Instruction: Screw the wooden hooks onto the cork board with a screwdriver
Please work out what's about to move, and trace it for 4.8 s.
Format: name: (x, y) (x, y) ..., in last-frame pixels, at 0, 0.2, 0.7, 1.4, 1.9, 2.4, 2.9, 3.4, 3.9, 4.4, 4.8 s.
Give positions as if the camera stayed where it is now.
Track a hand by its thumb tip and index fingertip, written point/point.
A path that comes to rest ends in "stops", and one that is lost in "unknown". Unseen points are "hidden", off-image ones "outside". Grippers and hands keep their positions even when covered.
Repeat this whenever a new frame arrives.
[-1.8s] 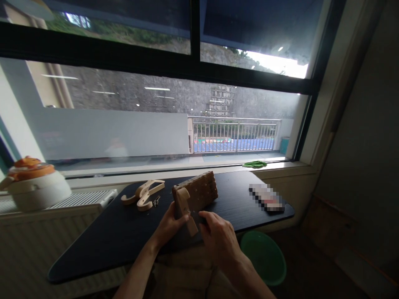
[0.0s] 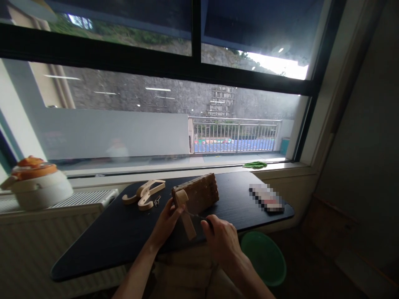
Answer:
right hand: (207, 223)/(206, 222) (207, 229)/(204, 215) (206, 223)/(205, 218) (207, 224)/(202, 214) (205, 231)/(200, 223) (203, 226)/(197, 216) (206, 231)/(200, 220) (201, 227)/(201, 222) (204, 229)/(197, 216) (204, 225)/(201, 220) (204, 232)/(199, 220)

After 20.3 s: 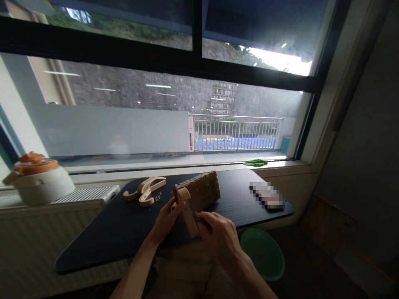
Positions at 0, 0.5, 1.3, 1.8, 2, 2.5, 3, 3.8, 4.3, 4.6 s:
right hand: (204, 225)/(198, 215) (205, 220)/(202, 214) (206, 222)/(205, 222) (203, 228)/(200, 218) (206, 226)/(202, 217) (206, 219)/(203, 215) (206, 221)/(206, 216) (205, 220)/(205, 217) (201, 218)/(200, 215) (208, 219)/(208, 224)

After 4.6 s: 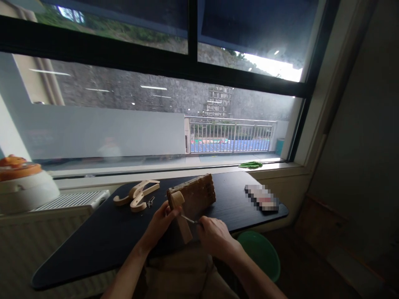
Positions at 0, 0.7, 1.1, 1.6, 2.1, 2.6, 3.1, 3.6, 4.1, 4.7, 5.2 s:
cork board: (196, 195) (198, 170) (190, 172) (188, 173) (192, 179) (192, 187) (189, 189) (191, 185) (189, 174) stops
wooden hook: (181, 218) (188, 185) (182, 191) (182, 193) (181, 198) (178, 204) (179, 205) (177, 201) (177, 194) stops
black-handled screwdriver: (195, 222) (197, 193) (196, 193) (201, 191) (201, 191) (205, 190) (208, 193) (211, 187) (208, 186) hidden hidden
wooden hook: (142, 186) (142, 186) (142, 186) (142, 186) (142, 186) (142, 186) (139, 185) (153, 154) (192, 175) (192, 180) (187, 182)
left hand: (179, 206)/(180, 203) (182, 175)/(188, 177) (169, 171)/(188, 176) (173, 174)/(187, 175) (177, 180)/(183, 180) (162, 182)/(160, 184) (139, 186)/(134, 189) (151, 158)/(151, 161) (188, 165)/(189, 169) (190, 167)/(190, 173) (182, 168)/(186, 174)
right hand: (202, 223)/(202, 228) (193, 194)/(191, 198) (190, 196)/(190, 198) (194, 189)/(191, 197) (197, 187)/(194, 195) (204, 186)/(199, 184) (206, 190)/(201, 186) (209, 184)/(205, 178) (207, 183)/(199, 175) (199, 189)/(194, 186) (193, 188)/(188, 187)

